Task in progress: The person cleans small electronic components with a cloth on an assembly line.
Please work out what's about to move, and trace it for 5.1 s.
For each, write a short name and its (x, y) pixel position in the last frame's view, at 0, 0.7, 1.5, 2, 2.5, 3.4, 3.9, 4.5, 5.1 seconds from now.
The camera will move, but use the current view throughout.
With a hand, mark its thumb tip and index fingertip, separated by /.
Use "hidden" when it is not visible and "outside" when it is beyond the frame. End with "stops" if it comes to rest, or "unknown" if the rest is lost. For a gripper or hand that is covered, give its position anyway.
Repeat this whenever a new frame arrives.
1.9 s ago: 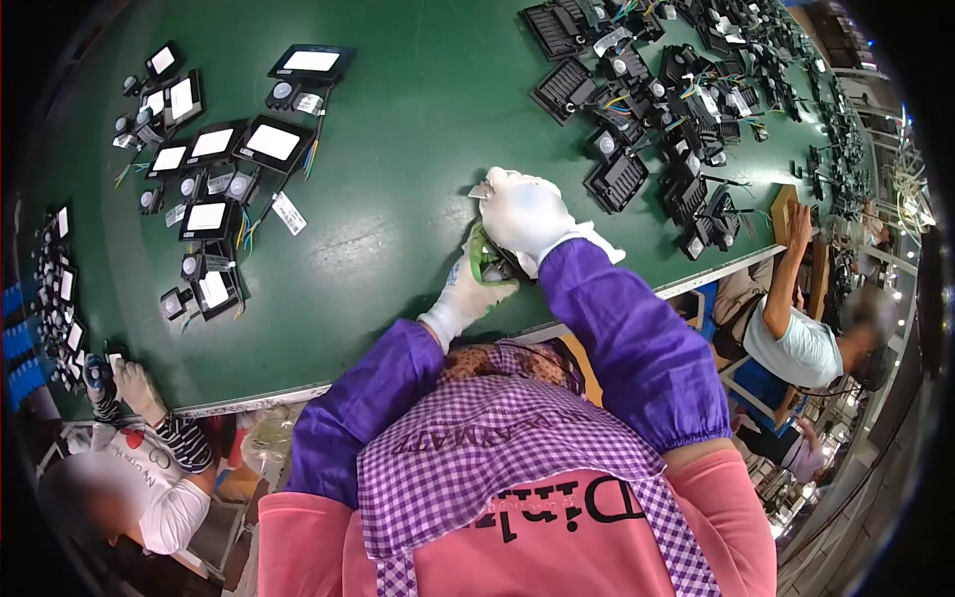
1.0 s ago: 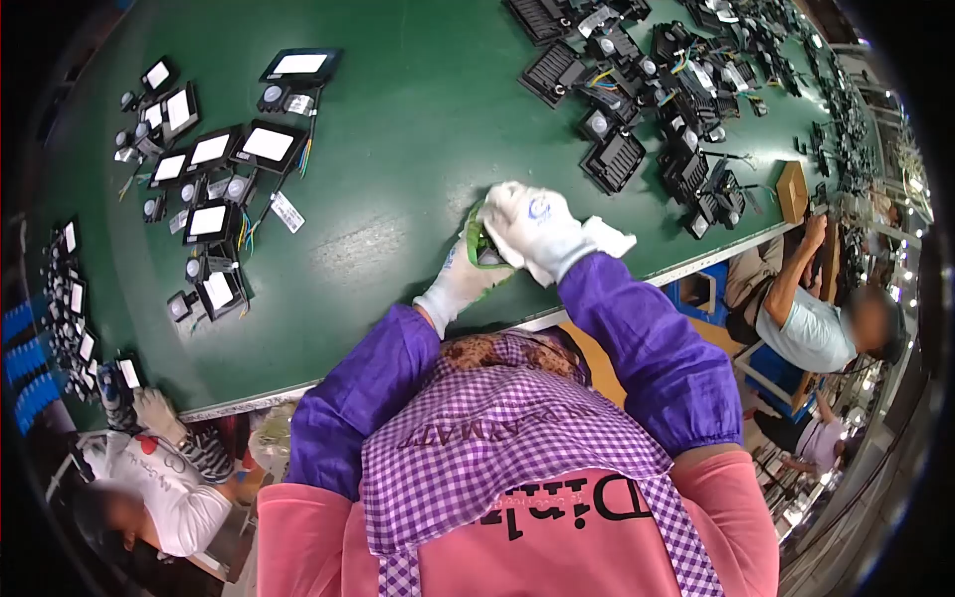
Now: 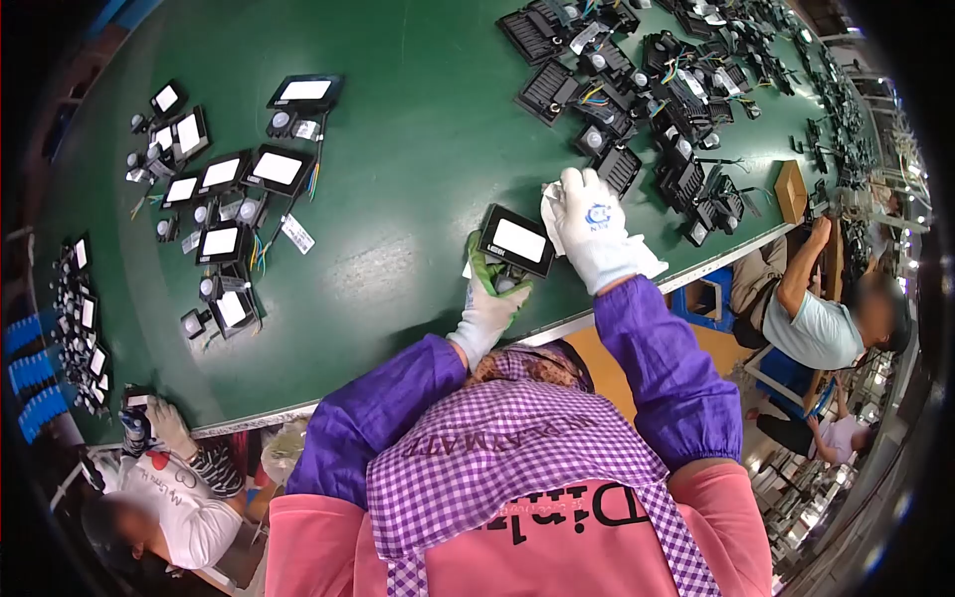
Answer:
white cleaning cloth: (597, 236) (590, 229) (590, 229) (590, 229) (590, 229) (599, 236) (577, 237) (543, 205) (564, 215)
black sensor floodlight: (515, 245) (508, 238) (510, 237) (509, 237) (512, 237) (523, 242) (514, 253) (514, 242) (495, 246)
left hand: (527, 288)/(481, 236) (537, 278)/(500, 240) (543, 294)/(497, 243) (538, 300)/(501, 246) (537, 285)/(525, 262) (535, 288)/(489, 237) (530, 284)/(482, 229) (518, 287)/(483, 235) (486, 289)/(469, 234)
right hand: (547, 201)/(564, 191) (499, 241)/(510, 226) (492, 237)/(503, 232) (494, 235)/(503, 226) (501, 266)/(500, 253) (554, 196)/(562, 195) (498, 206)/(507, 199) (504, 160)/(516, 160) (529, 212)/(529, 177)

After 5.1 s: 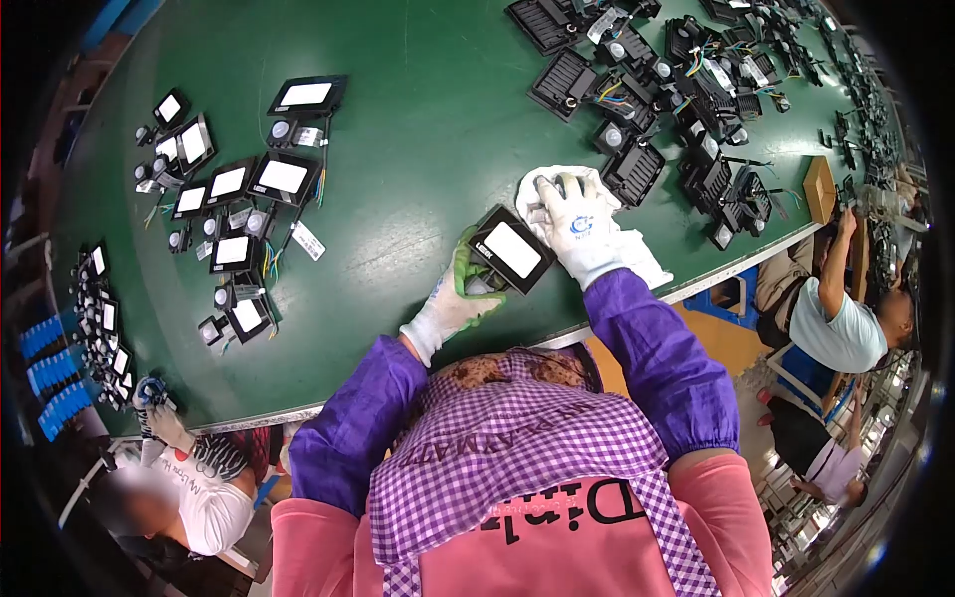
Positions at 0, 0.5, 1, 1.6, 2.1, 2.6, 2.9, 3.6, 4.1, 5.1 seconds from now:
white cleaning cloth: (582, 216) (504, 242) (551, 251) (582, 258) (610, 282) (590, 253) (636, 257) (651, 260) (659, 261) (614, 292)
black sensor floodlight: (509, 251) (488, 259) (414, 168) (351, 172) stops
black sensor floodlight: (633, 169) (633, 169) (633, 169) (639, 172) (571, 217) (555, 221) (561, 220) (495, 222) (528, 234) (533, 236)
left hand: (498, 296)/(482, 238) (504, 299)/(492, 249) (406, 204)/(393, 175) (633, 177)/(643, 135) (558, 257)/(562, 224) (512, 304)/(526, 270) (524, 296)/(546, 271) (468, 234)/(443, 211) (518, 285)/(511, 253) (526, 279)/(506, 228)
right hand: (545, 215)/(544, 179) (465, 247)/(462, 223) (550, 228)/(559, 207) (588, 252)/(599, 224) (621, 260)/(636, 247) (598, 215)/(602, 203) (644, 251)/(643, 229) (618, 261)/(639, 240) (641, 215)/(646, 218) (568, 245)/(579, 247)

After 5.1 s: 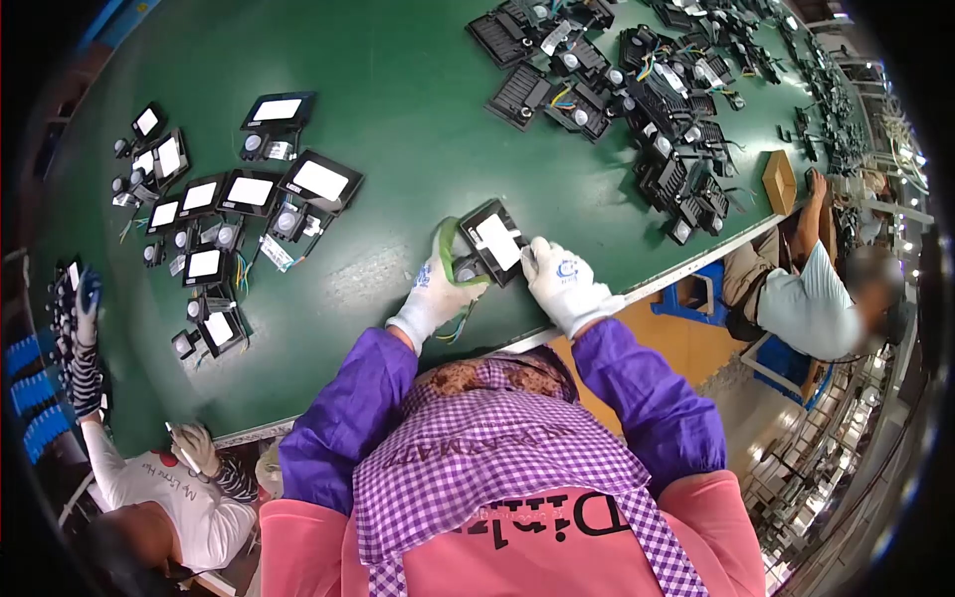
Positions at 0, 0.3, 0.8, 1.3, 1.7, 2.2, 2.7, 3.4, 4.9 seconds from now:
white cleaning cloth: (575, 291) (562, 250) (560, 262) (560, 272) (537, 239) (572, 276) (567, 289) (572, 306) (546, 213)
small metal scraper blade: (522, 248) (511, 237) (491, 218) (469, 210) (449, 203) hidden hidden hidden hidden
right hand: (527, 247)/(537, 249) (464, 209)/(477, 206) (496, 226)/(503, 224) (473, 243)/(483, 236) (456, 212)/(468, 205) (487, 265)/(498, 255) (551, 241)/(558, 248) (570, 261)/(574, 269) (532, 162)/(539, 170)

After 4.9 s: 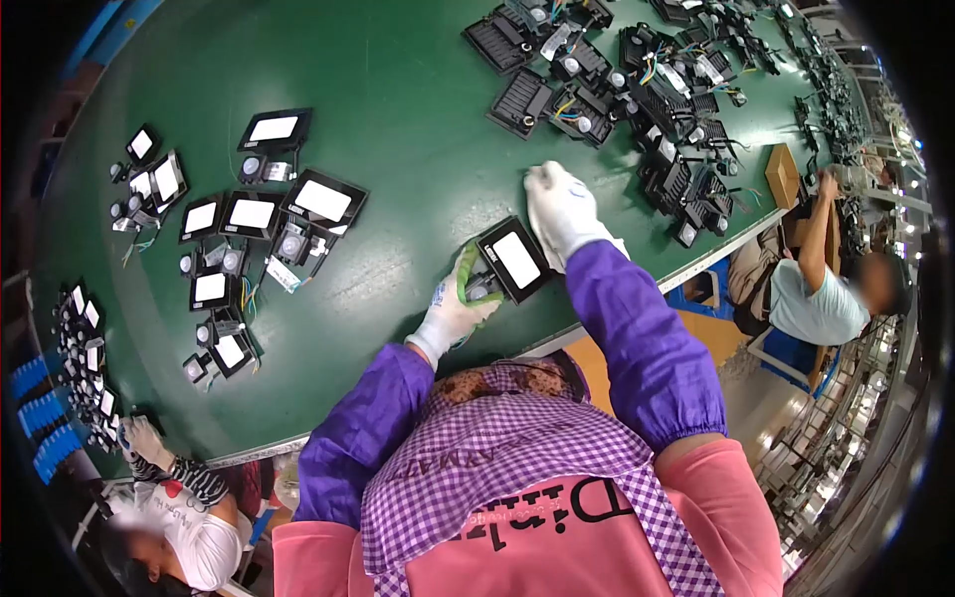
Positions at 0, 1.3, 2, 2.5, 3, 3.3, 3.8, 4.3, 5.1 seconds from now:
white cleaning cloth: (552, 224) (561, 276) (599, 275) (596, 278) (584, 277) (582, 284) (586, 282) (585, 283) (576, 317)
black sensor floodlight: (513, 260) (383, 154) (292, 184) stops
black sensor floodlight: (521, 103) (521, 103) (521, 103) (498, 128) (522, 223) (482, 240) (492, 249) (518, 257) (526, 257)
left hand: (491, 294)/(473, 238) (386, 190)/(350, 170) (600, 177)/(610, 136) (539, 185)/(549, 166) (532, 229)/(518, 207) (438, 245)/(413, 235) (446, 274)/(440, 254) (500, 305)/(501, 278) (534, 308)/(515, 278)
right hand: (537, 173)/(544, 180) (526, 228)/(536, 228) (564, 253)/(582, 236) (562, 250)/(584, 237) (566, 245)/(581, 235) (562, 246)/(582, 234) (568, 253)/(583, 236) (572, 244)/(584, 243) (547, 281)/(560, 278)

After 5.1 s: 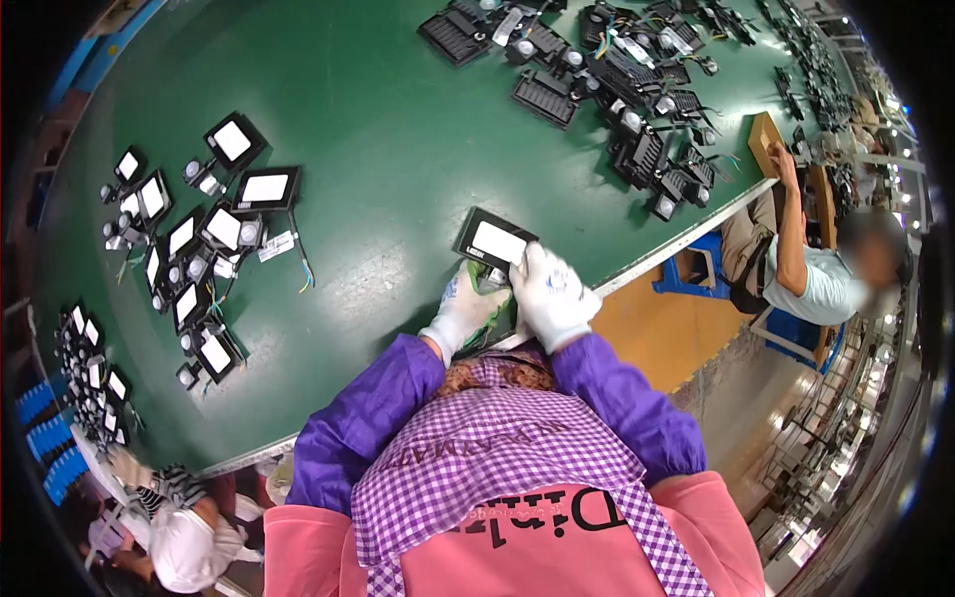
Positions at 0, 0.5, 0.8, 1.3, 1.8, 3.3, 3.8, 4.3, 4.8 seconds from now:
white cleaning cloth: (549, 298) (555, 281) (553, 241) (536, 233) (530, 232) (589, 251) (609, 244) (606, 245) (616, 259)
black sensor floodlight: (497, 243) (490, 238) (485, 240) (487, 242) (486, 247) (489, 235) (491, 240) (336, 283) (288, 302)
small metal scraper blade: hidden hidden (475, 204) (481, 186) (457, 196) hidden hidden hidden hidden
left hand: (507, 294)/(487, 265) (497, 285)/(469, 228) (502, 284)/(469, 223) (500, 286)/(464, 232) (500, 283)/(462, 228) (500, 288)/(482, 237) (494, 286)/(454, 228) (335, 325)/(299, 278) (506, 109)/(491, 83)
right hand: (516, 264)/(530, 261) (515, 242)/(523, 247) (487, 240)/(490, 217) (481, 216)/(489, 198) (483, 243)/(474, 208) (486, 266)/(497, 260) (517, 272)/(520, 264) (538, 220)/(548, 215) (543, 258)/(559, 235)

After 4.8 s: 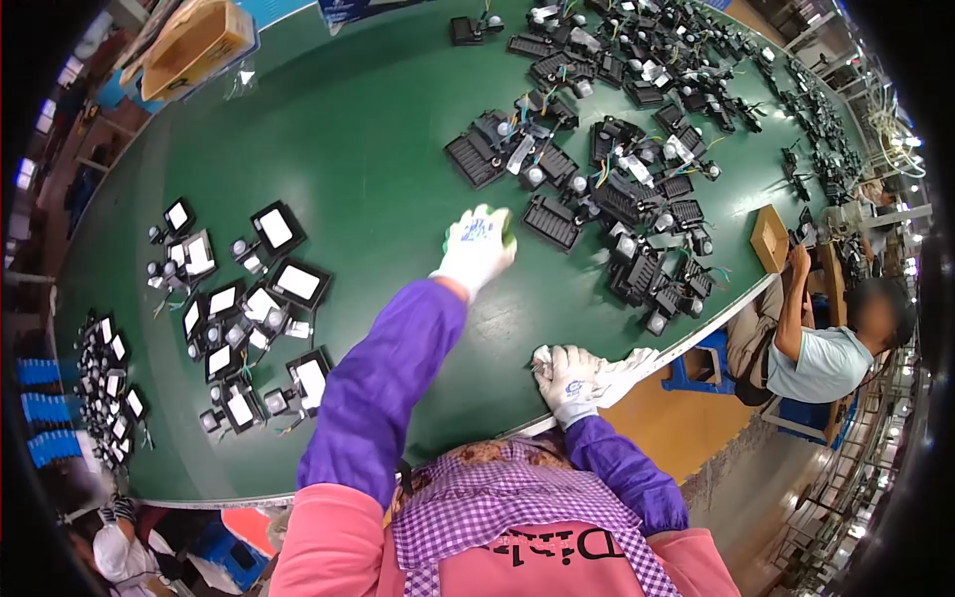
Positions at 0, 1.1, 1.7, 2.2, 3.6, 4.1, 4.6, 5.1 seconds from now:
white cleaning cloth: (604, 375) (612, 368) (610, 360) (596, 352) (548, 331) (552, 337) (573, 331) (566, 343)
black sensor floodlight: (473, 158) (477, 242) (486, 302) (501, 332) (506, 330) stops
small metal scraper blade: hidden hidden hidden hidden (499, 280) (520, 282) (508, 303) (514, 308)
left hand: (510, 242)/(501, 215) (469, 251)/(440, 217) (458, 339)/(455, 315) (498, 377)/(485, 356) (508, 369)/(491, 326) (507, 369)/(480, 318) (507, 365)/(485, 318) (510, 367)/(495, 329)
right hand: (539, 372)/(554, 352) (545, 370)/(551, 352) (548, 349)/(552, 337) (559, 316)/(564, 312) (498, 303)/(504, 289) (517, 288)/(526, 289) (511, 309)/(517, 303) (519, 322)/(524, 309)

